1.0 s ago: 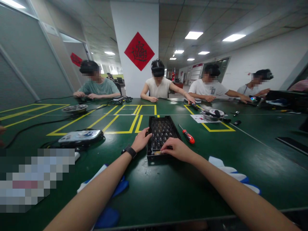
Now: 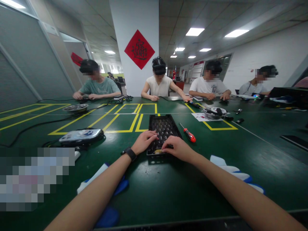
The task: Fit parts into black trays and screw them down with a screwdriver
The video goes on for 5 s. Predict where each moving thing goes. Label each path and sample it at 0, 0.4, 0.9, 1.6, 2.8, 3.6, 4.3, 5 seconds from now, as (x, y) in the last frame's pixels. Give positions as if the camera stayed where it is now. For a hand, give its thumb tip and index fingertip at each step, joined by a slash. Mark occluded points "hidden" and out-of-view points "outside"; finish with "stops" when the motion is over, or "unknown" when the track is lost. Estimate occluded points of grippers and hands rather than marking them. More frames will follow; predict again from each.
left hand: (157, 135)/(160, 140) (157, 135)/(160, 139) (157, 135)/(160, 140) (156, 135)/(159, 140) (157, 139)/(156, 139) (151, 130)/(151, 132) (155, 133)/(155, 136) (153, 135)/(152, 130)
right hand: (163, 151)/(163, 150) (163, 151)/(163, 150) (163, 151)/(163, 151) (163, 151)/(161, 151) (163, 150)/(161, 150) (163, 150)/(161, 151) (158, 134)/(157, 132) (156, 147)/(154, 147)

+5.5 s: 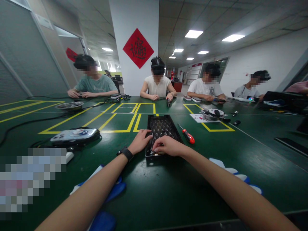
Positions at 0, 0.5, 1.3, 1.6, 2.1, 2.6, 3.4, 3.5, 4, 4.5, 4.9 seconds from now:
red and black screwdriver: (188, 135) (188, 135) (188, 135) (188, 135) (188, 135) (188, 135) (188, 135) (188, 135) (189, 137) (190, 108) (175, 121)
left hand: (151, 135)/(152, 131) (151, 136)/(152, 132) (151, 135)/(152, 132) (152, 135)/(152, 132) (152, 136)/(152, 132) (151, 136)/(152, 132) (150, 133)/(152, 131) (148, 130)/(150, 129) (147, 131)/(150, 130) (148, 130)/(151, 130) (162, 140)/(162, 145)
right hand: (155, 151)/(152, 152) (155, 150)/(155, 152) (157, 150)/(155, 150) (155, 151)/(155, 151) (155, 153)/(153, 152) (154, 153)/(153, 152) (159, 130)/(156, 131) (170, 109)/(163, 112) (191, 132)/(184, 134) (185, 114)/(184, 110) (175, 122)/(172, 122)

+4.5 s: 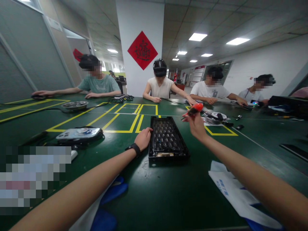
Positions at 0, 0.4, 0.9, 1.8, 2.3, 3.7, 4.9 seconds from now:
red and black screwdriver: (193, 111) (178, 124) (179, 124) (176, 123) stops
left hand: (150, 131)/(153, 131) (164, 142)/(163, 147) (162, 147)/(162, 147) (162, 146)/(163, 146) (162, 147)/(164, 146) (164, 150)/(162, 148) (165, 149)/(162, 148)
right hand: (187, 117)/(187, 113) (178, 125)/(175, 125) (173, 133)/(171, 128) (174, 134)/(170, 126) (174, 133)/(169, 127) stops

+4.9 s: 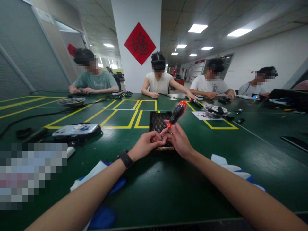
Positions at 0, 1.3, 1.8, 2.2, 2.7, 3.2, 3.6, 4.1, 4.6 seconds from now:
red and black screwdriver: (174, 117) (175, 117) (176, 117) (185, 117) (188, 121) (186, 123) stops
left hand: (164, 143)/(161, 142) (164, 143)/(162, 141) (163, 143)/(162, 142) (158, 135)/(160, 134) (153, 137)/(153, 136) (156, 137)/(155, 134) (160, 136)/(158, 138) (158, 136)/(158, 136) (156, 135)/(157, 136)
right hand: (174, 126)/(167, 121) (174, 126)/(167, 120) (174, 125)/(168, 119) (178, 121)/(174, 120) (180, 123)/(179, 122) (185, 119)/(181, 123) (183, 120)/(180, 124) (182, 120)/(180, 124) (180, 123)/(179, 126)

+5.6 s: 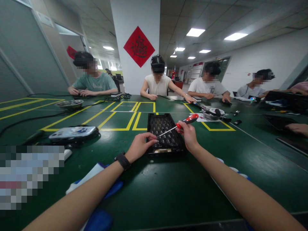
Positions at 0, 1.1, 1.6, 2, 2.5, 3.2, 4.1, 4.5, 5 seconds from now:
red and black screwdriver: (183, 124) (182, 124) (171, 129) (177, 124) (188, 118) (187, 118) (188, 118) (191, 119) (192, 121)
left hand: (157, 140)/(157, 139) (155, 138)/(156, 138) (155, 136)/(156, 139) (154, 135)/(156, 136) (162, 141)/(166, 141) (161, 141)/(166, 145) stops
right hand: (181, 122)/(178, 125) (173, 128)/(170, 128) (164, 137)/(160, 131) (170, 131)/(166, 126) (185, 122)/(181, 123) (183, 123)/(178, 124) (185, 122)/(180, 124) (190, 119)/(184, 123) (192, 119)/(187, 123)

